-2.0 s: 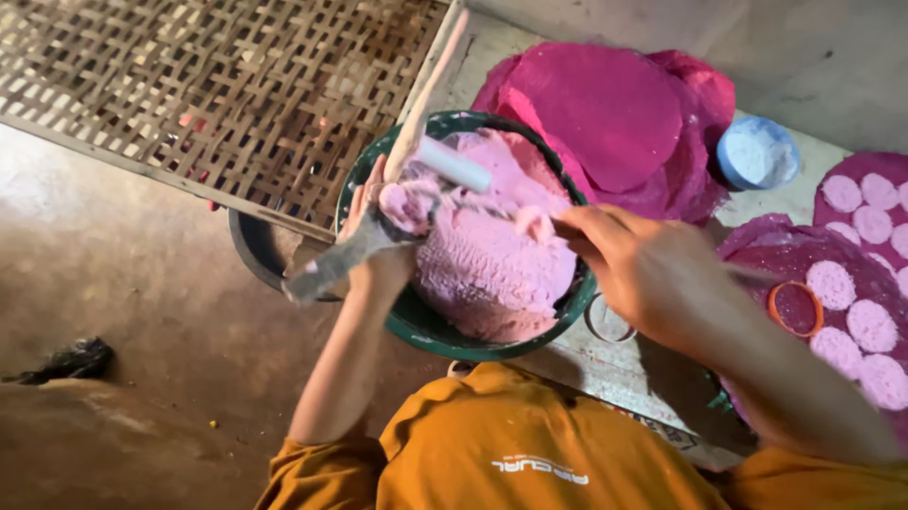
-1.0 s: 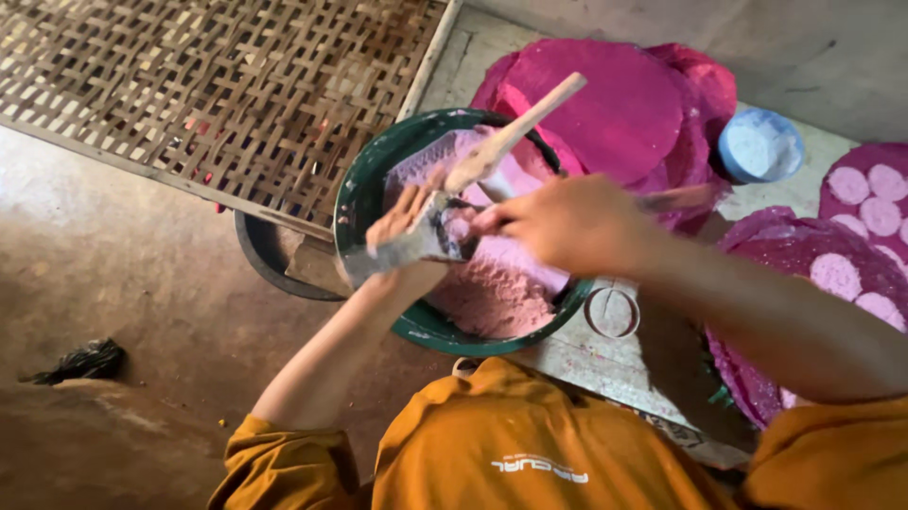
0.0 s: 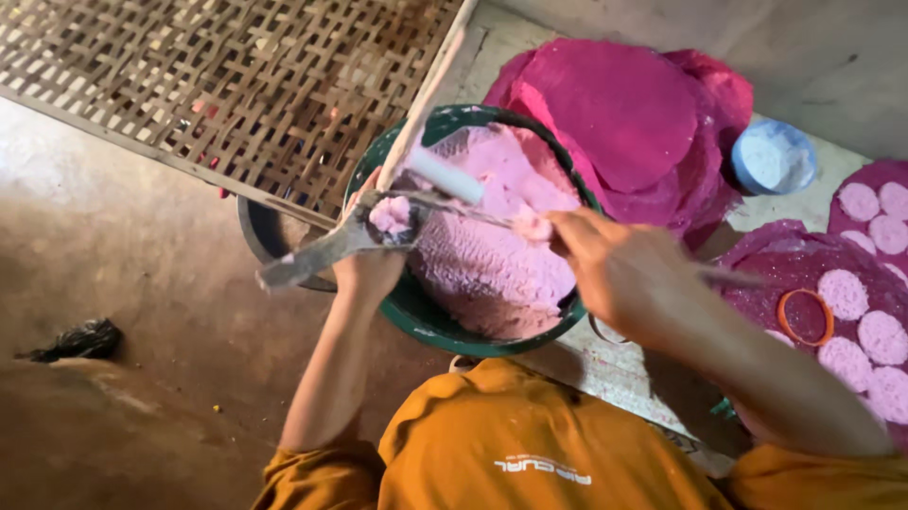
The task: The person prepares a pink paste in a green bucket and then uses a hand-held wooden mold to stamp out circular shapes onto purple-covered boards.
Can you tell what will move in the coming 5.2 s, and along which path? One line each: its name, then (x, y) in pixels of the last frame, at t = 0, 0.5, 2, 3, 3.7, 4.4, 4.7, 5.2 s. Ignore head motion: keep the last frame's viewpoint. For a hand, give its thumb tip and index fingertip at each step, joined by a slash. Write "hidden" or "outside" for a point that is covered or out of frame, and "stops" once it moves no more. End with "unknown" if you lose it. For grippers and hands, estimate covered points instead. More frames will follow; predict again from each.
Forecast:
wooden dough press with brass barrel: (383, 213) (415, 188) outside (884, 346) (840, 302) (844, 286) (830, 284) (845, 291)
long wooden-handled spatula: (560, 238) (510, 237) (500, 288) stops
left hand: (401, 200)/(386, 162) (442, 204)/(415, 171) (890, 449)/outside (833, 223)/outside (776, 192)/(804, 195) (789, 183)/(805, 189) (766, 178)/(793, 187) (794, 184)/(819, 194)
right hand: (565, 249)/(541, 230) (510, 252)/(505, 246) outside outside/(845, 416) outside/(855, 366) (899, 323)/(861, 359) (877, 322)/(838, 364) (888, 330)/(852, 371)

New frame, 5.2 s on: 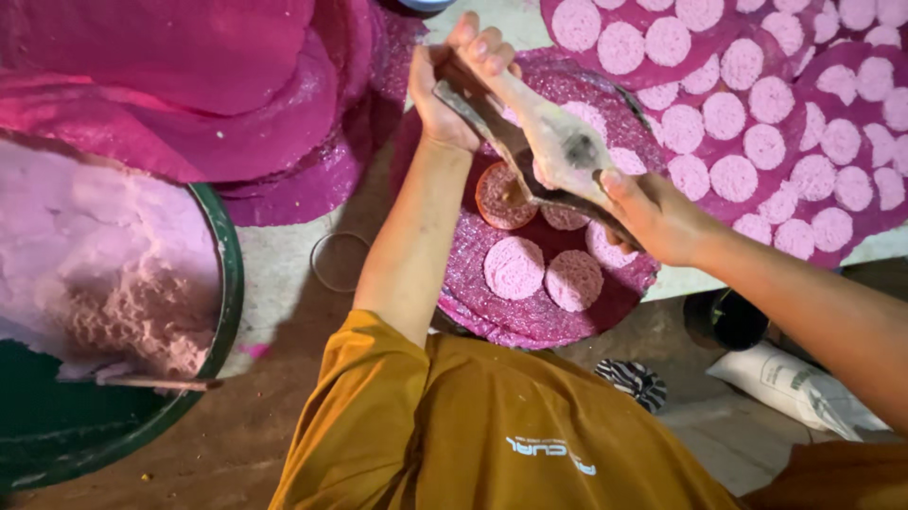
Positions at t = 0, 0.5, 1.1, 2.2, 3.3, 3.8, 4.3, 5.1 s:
wooden dough press with brass barrel: (550, 153) (692, 171) (762, 223) (483, 201) (483, 176) (496, 176) (715, 199) (324, 109)
orange plastic ring: (506, 195) (521, 194) (471, 226) (469, 244) (469, 244) (469, 244) (471, 246) (350, 299)
left hand: (432, 35)/(463, 39) (536, 210)/(503, 133) (491, 255)/(453, 168) (302, 142)/(354, 156) (324, 101)/(363, 122) (371, 184)/(403, 168) (463, 280)/(449, 210) (380, 316)/(307, 266)
right hand: (608, 175)/(602, 226) (756, 270)/(661, 228) (798, 317)/(721, 244) (543, 205)/(571, 244) (545, 187)/(557, 211) (614, 242)/(568, 246) (751, 284)/(662, 261) (359, 184)/(389, 142)

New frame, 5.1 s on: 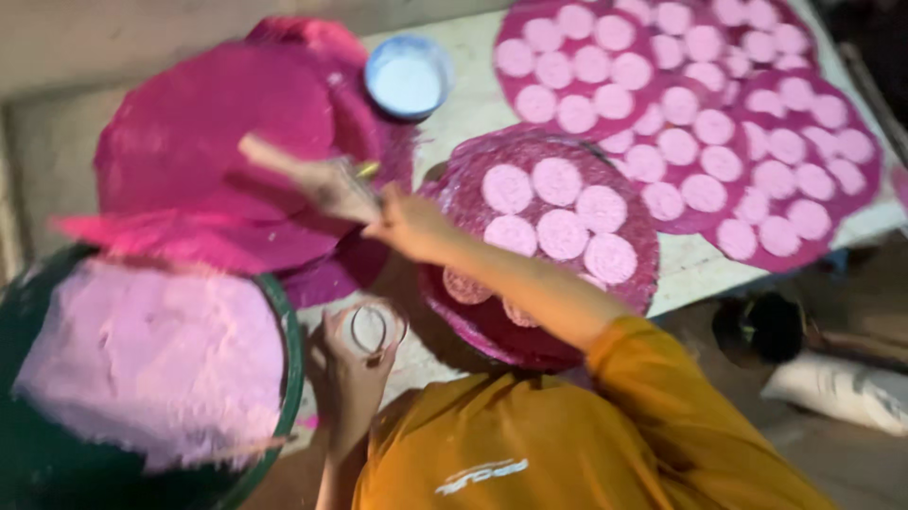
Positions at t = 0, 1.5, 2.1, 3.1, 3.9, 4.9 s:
wooden dough press with brass barrel: (329, 184) (322, 212) stops
orange plastic ring: (369, 330) (633, 298) stops
magenta mesh sheet with pink dough discs: (542, 244) (511, 230) (513, 239) (520, 252) (643, 174) (722, 117)
round tray covered in purple mesh: (539, 249) (508, 235) (526, 262) stops
left hand: (396, 344)/(329, 308) (406, 282)/(405, 269) (398, 301)/(376, 279) (434, 255)/(423, 244) (566, 144)/(552, 126) (657, 85)/(654, 71)
right hand: (364, 233)/(383, 198) (638, 233)/(591, 238) (653, 215)/(639, 213) (621, 207)/(633, 198) (797, 123)/(800, 117) (859, 66)/(863, 63)

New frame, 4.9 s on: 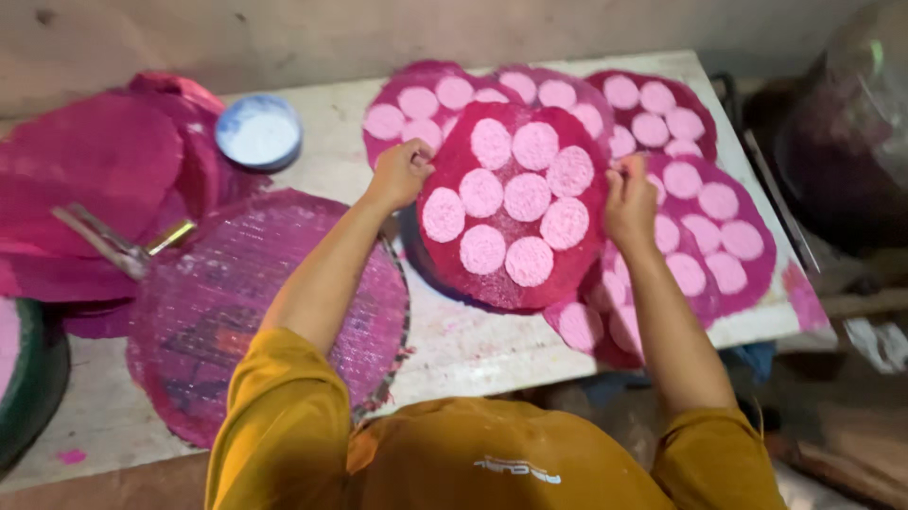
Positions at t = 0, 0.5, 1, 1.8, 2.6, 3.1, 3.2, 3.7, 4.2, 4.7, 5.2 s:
wooden dough press with brass barrel: (125, 255) (125, 255) (125, 255) (125, 255) (143, 242) (204, 223) (254, 234) (180, 495) outside (18, 474) outside
orange plastic ring: outside outside outside outside outside (42, 367) (97, 357) (203, 358) stops
magenta mesh sheet with pink dough discs: (511, 205) (449, 144) (354, 143) stops
round tray covered in purple mesh: (267, 323) (267, 323) (293, 347) (337, 278) (258, 321) stops
left hand: (432, 170)/(428, 157) (380, 105)/(369, 94) (248, 254)/(234, 229) (266, 350)/(267, 357) (126, 403)/(133, 394) (130, 390)/(138, 371) (160, 386)/(167, 372) outside outside outside outside
right hand: (613, 171)/(617, 169) (522, 80)/(530, 68) (489, 277)/(482, 273) (465, 252)/(468, 227) (154, 282)/(156, 232) (185, 302)/(203, 262) (232, 310)/(240, 284) outside/(228, 476) outside (17, 349)/outside outside

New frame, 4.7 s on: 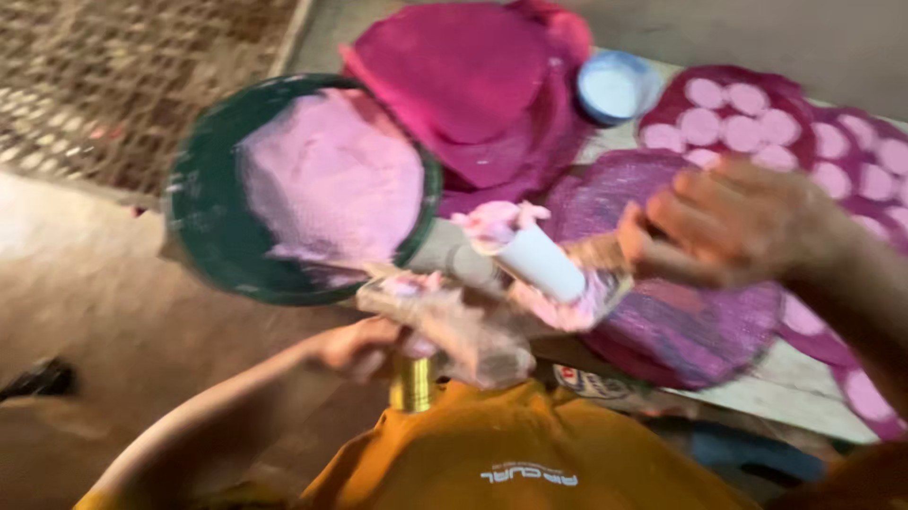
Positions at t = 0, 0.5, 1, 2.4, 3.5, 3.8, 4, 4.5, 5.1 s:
wooden dough press with brass barrel: (497, 305) (114, 207) (129, 205) (103, 201) (199, 211) (224, 212) (224, 216) (155, 154) (113, 117)
long wooden-handled spatula: (338, 266) (297, 279) (336, 192) (334, 204) (317, 201) (335, 163) (319, 197) (317, 245) (372, 293)
left hand: (420, 346)/(458, 350) (177, 211)/(161, 212) (190, 207)/(160, 196) (161, 196)/(107, 171) (228, 211)/(222, 167) (214, 194)/(245, 170) (271, 218)/(244, 172) (221, 166)/(134, 114) (183, 157)/(168, 136)
right hand: (626, 207)/(608, 219) (315, 297)/(323, 284) (350, 204)/(344, 181) (354, 207)/(355, 205) (278, 223)/(266, 211) (292, 202)/(282, 196) (269, 227)/(269, 215) (321, 257)/(320, 238) (342, 289)/(330, 276)

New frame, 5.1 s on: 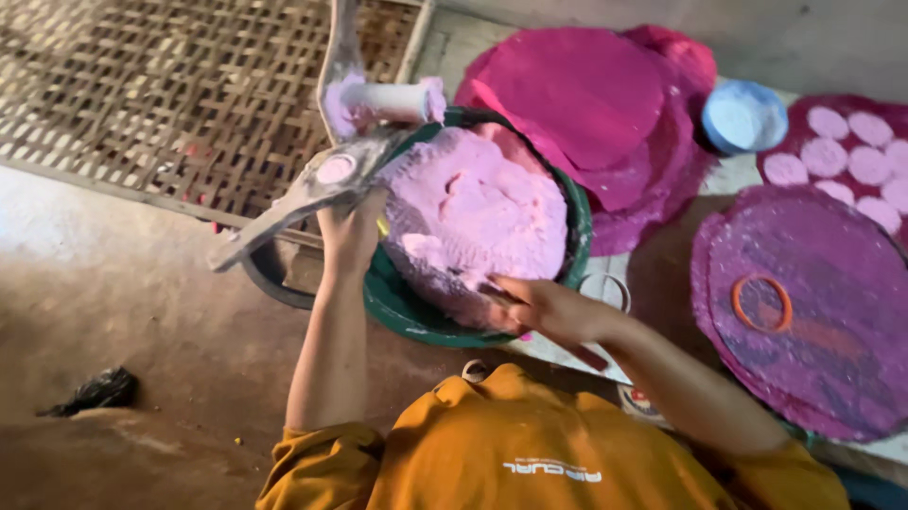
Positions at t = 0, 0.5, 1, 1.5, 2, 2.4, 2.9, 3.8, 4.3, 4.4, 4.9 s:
wooden dough press with brass barrel: (338, 153) (716, 323) outside outside outside outside outside (873, 262) (849, 262) (859, 268) (868, 261)
long wooden-handled spatula: (539, 323) (530, 307) (522, 292) stops
orange plastic ring: (762, 303) (762, 303) (762, 303) (764, 298) (785, 300) (790, 297) (828, 285) stops
left hand: (382, 189)/(369, 169) (683, 355)/(685, 311) outside (805, 277)/(780, 262) (804, 276)/(801, 264) (796, 319)/(811, 305) (839, 183)/outside (778, 188)/(796, 187) (766, 169)/(792, 175) (769, 181)/(796, 185) (794, 171)/(817, 179)
right hand: (512, 318)/(491, 304) (841, 328)/(866, 233) outside outside outside outside outside/(901, 343) outside outside/(894, 351) outside/(905, 349) outside/(896, 341)

